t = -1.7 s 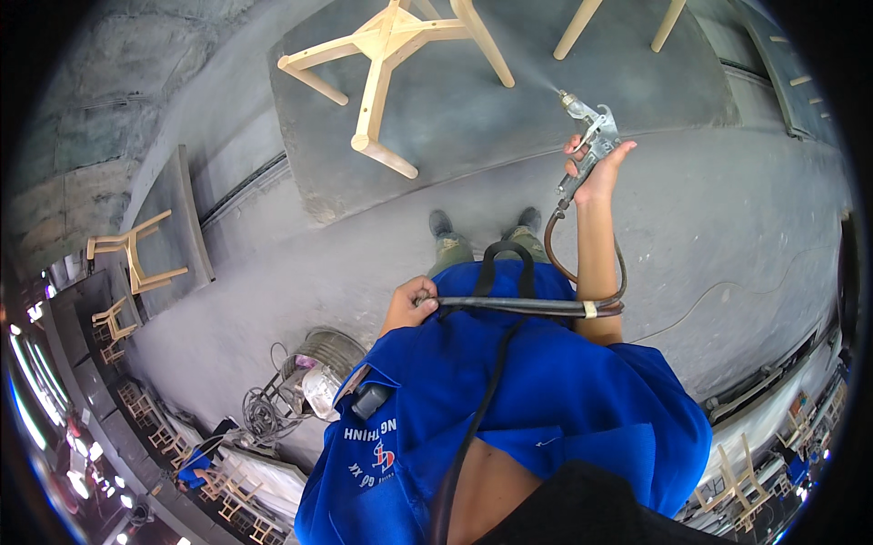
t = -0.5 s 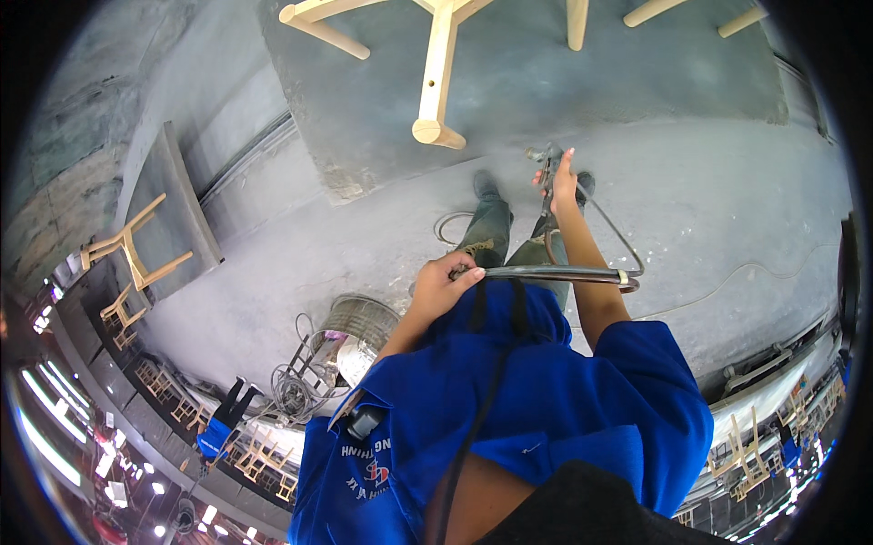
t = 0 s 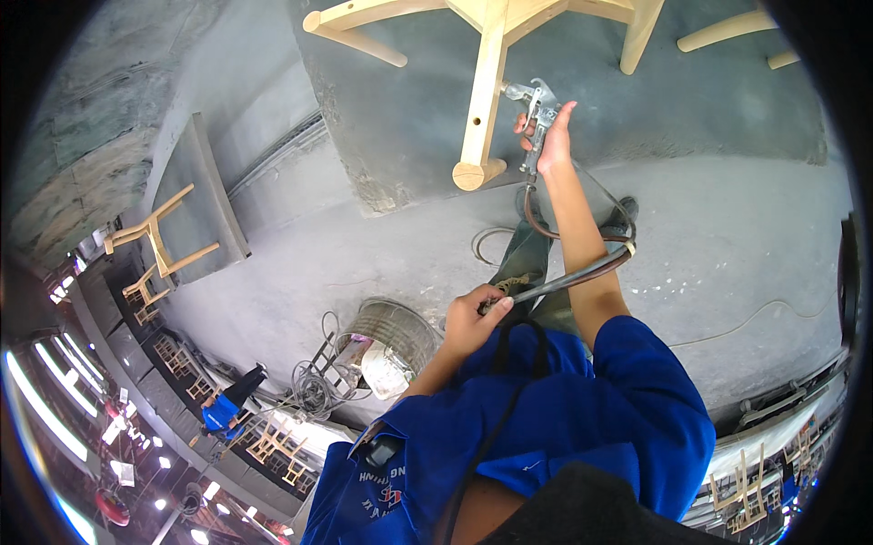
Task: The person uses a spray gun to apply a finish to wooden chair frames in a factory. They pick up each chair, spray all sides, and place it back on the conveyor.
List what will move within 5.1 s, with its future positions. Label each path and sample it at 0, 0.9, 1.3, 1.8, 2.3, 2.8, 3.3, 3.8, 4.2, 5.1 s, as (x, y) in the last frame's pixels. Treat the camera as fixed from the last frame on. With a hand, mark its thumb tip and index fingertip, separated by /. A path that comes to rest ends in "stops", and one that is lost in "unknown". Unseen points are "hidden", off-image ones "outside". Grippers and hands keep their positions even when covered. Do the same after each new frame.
metal spray gun: (539, 109) (720, 290) (691, 311) (734, 313) (754, 245) (696, 218) (638, 193) (692, 245) (634, 278) (464, 211)
wooden chair frame: (498, 14) (498, 14) (495, 34) (553, 45) (513, 23) stops
taped pair of spray hoses: (628, 249) (594, 419) (617, 403) (653, 403) (680, 364) (625, 342) (566, 349) (598, 427) (641, 415) (507, 304)
left hand: (509, 299)/(501, 299) (462, 154)/(446, 149) (508, 167)/(498, 175) (637, 136)/(622, 145) (570, 214)/(562, 217) (507, 310)/(503, 306) (469, 293)/(470, 289) (491, 299)/(477, 304) (505, 316)/(491, 319) (364, 307)/(366, 306)
right hand: (577, 103)/(529, 108) (730, 313)/(708, 277) (714, 325)/(682, 304) (756, 341)/(740, 285) (782, 264)/(749, 236) (697, 217)/(692, 206) (627, 216)/(637, 181) (683, 254)/(703, 224) (649, 281)/(633, 242) (461, 222)/(467, 199)

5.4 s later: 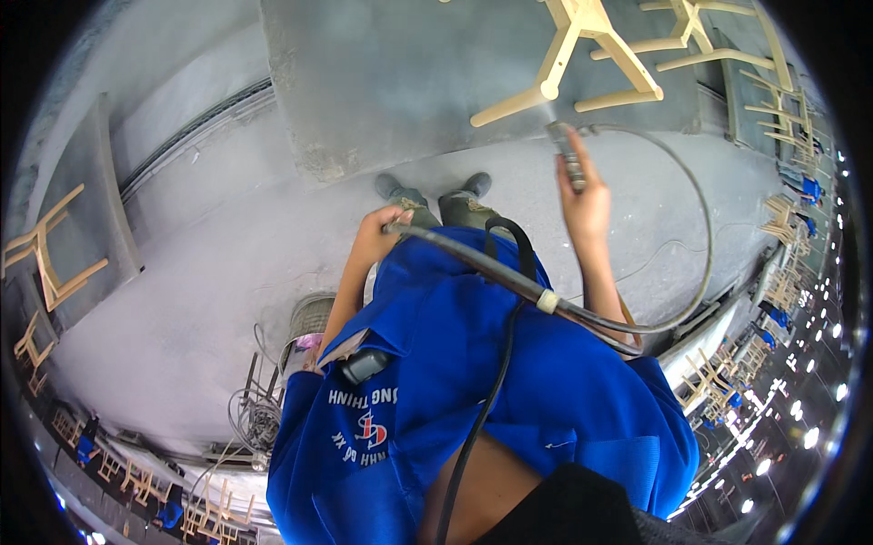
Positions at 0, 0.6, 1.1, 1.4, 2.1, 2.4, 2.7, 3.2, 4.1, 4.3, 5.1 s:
metal spray gun: (566, 150) (534, 31) (426, 15) outside (652, 44) (714, 52) (661, 67) (652, 52) (646, 107) (596, 134) (522, 98)
taped pair of spray hoses: (547, 301) (506, 266) (481, 171) (552, 230) (666, 221) (681, 217) (673, 215) (685, 174) (690, 221) (675, 216) (588, 181)
left hand: (410, 217)/(403, 226) (358, 213)/(356, 211) (347, 253)/(344, 244) (367, 210)/(369, 199) (483, 179)/(480, 180) (504, 169)/(505, 164) (525, 169)/(530, 155) (576, 167)/(578, 156) (554, 166)/(559, 154) (548, 178)/(551, 165) (497, 201)/(495, 186)
right hand: (558, 159)/(569, 127) (521, 41)/(531, 4) (427, 25)/(428, 1) outside (668, 37)/(658, 39) (718, 58)/(706, 55) (671, 66)/(659, 67) (676, 59)/(648, 51) (668, 107)/(632, 104) (620, 122)/(589, 130) (551, 101)/(523, 92)

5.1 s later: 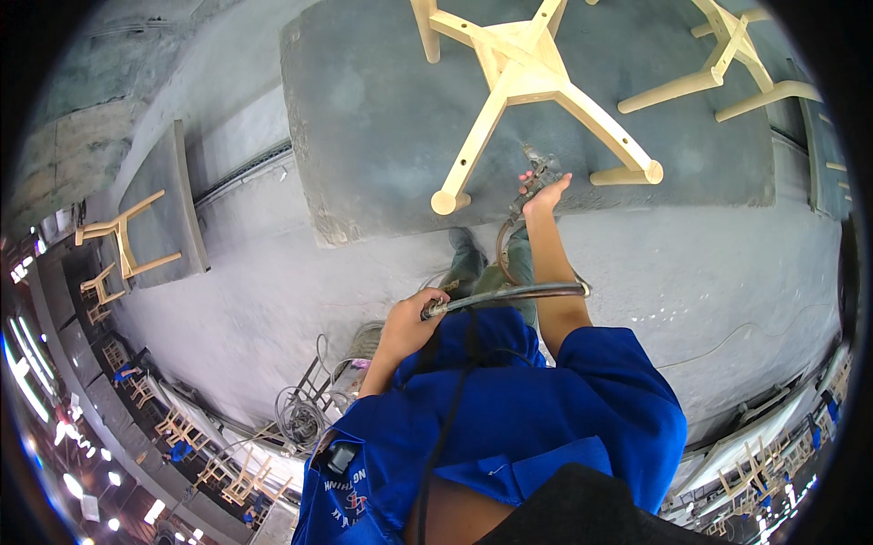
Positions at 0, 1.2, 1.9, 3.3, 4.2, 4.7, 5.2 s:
metal spray gun: (537, 173) (644, 66) hidden (799, 135) (93, 120) (188, 74) (306, 202)
taped pair of spray hoses: (582, 289) (527, 424) (487, 433) (696, 396) (350, 411) (264, 235) (359, 336)
left hand: (442, 314)/(445, 297) (422, 300)/(423, 282) (404, 305)/(405, 290) (515, 327)/(525, 306) (325, 291)/(323, 273) (294, 270)/(298, 256) (299, 298)/(293, 278)
right hand: (573, 176)/(539, 165) (586, 89)/(617, 16) unknown

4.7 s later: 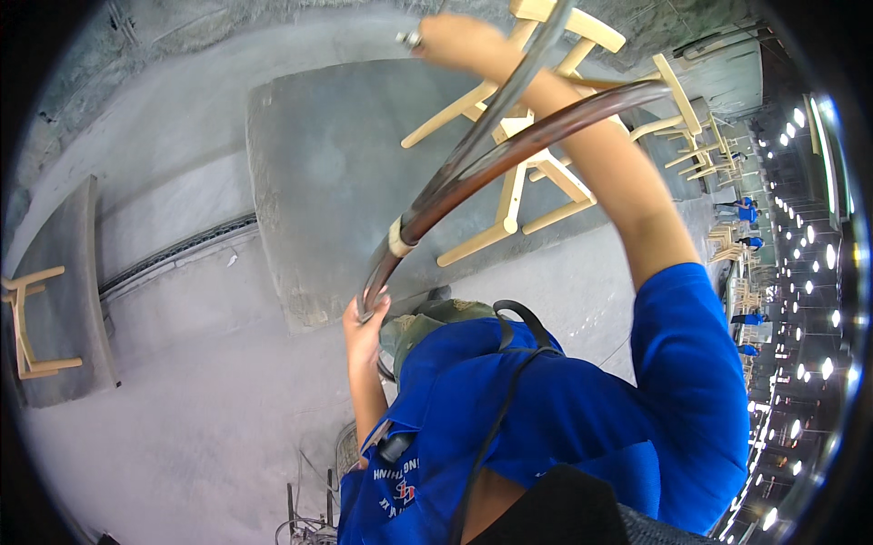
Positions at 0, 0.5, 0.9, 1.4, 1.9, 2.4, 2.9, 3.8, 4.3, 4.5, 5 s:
metal spray gun: (412, 41) (474, 200) (547, 158) (530, 100) (354, 132) (393, 65) (386, 87) (579, 267) (522, 328) (538, 344) (444, 359)
taped pair of spray hoses: (398, 238) (544, 297) (574, 317) (533, 267) (343, 275) (280, 245) (286, 268) (445, 415) (473, 462) (472, 470) (399, 450)
left hand: (389, 300)/(381, 289) (393, 336)/(386, 312) (426, 307)/(422, 288) (374, 298)/(370, 275) (247, 311)/(244, 294) (235, 299)/(235, 293) (242, 284)/(241, 273) (325, 322)/(330, 311) (353, 398)/(354, 384) (352, 406)/(355, 393) (281, 396)/(289, 381)
right hand: (414, 53)/(431, 43) (461, 198)/(458, 205) (536, 162)/(537, 169) (518, 99)/(526, 112) (343, 134)/(363, 139) (383, 74)/(406, 74) (370, 91)/(399, 90) (567, 264)/(577, 268) (517, 326)/(509, 328) (542, 342)/(524, 339) (435, 354)/(434, 361)

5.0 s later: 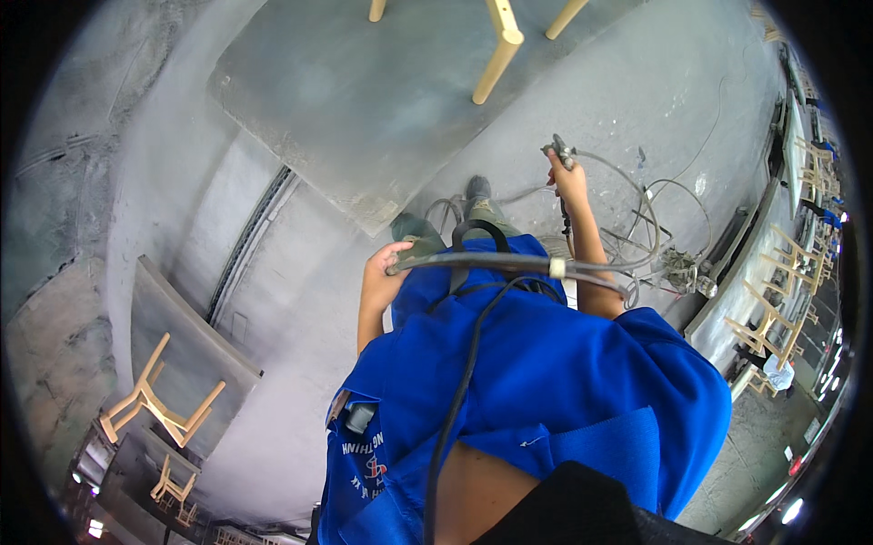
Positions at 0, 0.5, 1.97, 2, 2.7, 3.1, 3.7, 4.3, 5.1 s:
metal spray gun: (561, 153) (447, 109) (652, 239) (654, 239) (715, 166) (729, 131) (748, 85) (743, 54) outside
taped pair of spray hoses: (557, 268) (439, 270) (621, 287) (625, 286) (694, 179) (711, 133) (739, 96) (742, 65) (747, 35)
left hand: (412, 265)/(412, 244) (342, 275)/(340, 257) (558, 211)/(571, 179) (570, 204)/(584, 174) (678, 58)/(674, 50) outside unknown
right hand: (549, 151)/(551, 160) (442, 116)/(464, 112) (670, 233)/(641, 226) (674, 235)/(645, 228) (732, 176)/(707, 162) (742, 139)/(722, 128) (758, 90)/(745, 85) (752, 57)/(740, 53) outside

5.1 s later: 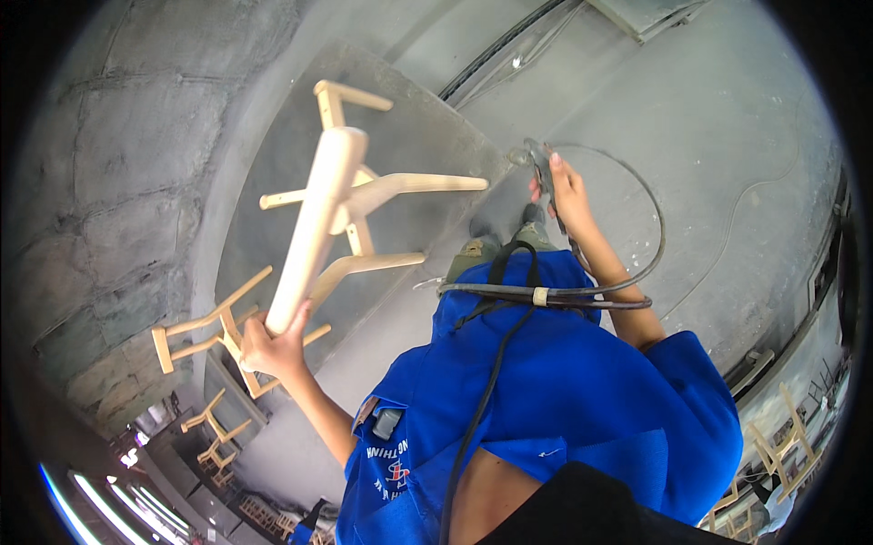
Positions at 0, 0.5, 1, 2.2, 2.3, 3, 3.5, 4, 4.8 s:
metal spray gun: (540, 166) (519, 106) (596, 223) (434, 254) (420, 249) (393, 237) (408, 194) (350, 264) (255, 263)
wooden chair frame: (352, 204) (371, 202) (362, 193) (296, 175) (296, 173) (302, 165) (300, 165) (307, 157) (337, 161)
taped pair of spray hoses: (540, 296) (529, 273) (579, 331) (448, 351) (441, 352) (424, 340) (433, 325) (401, 361) (376, 395)
left hand: (303, 299)/(266, 320) (172, 271)/(161, 294) (352, 256)/(302, 284) (379, 280)/(371, 279) (373, 278)/(365, 277) (340, 265)/(338, 266) (341, 269)/(338, 269) (343, 268)/(342, 271) (393, 293)/(387, 294)
right hand: (555, 155)/(535, 156) (540, 84)/(512, 106) (603, 218)/(592, 219) (440, 241)/(433, 254) (424, 235)/(418, 243) (411, 257)/(399, 222) (418, 191)/(407, 192) (360, 274)/(350, 242) (272, 287)/(255, 233)

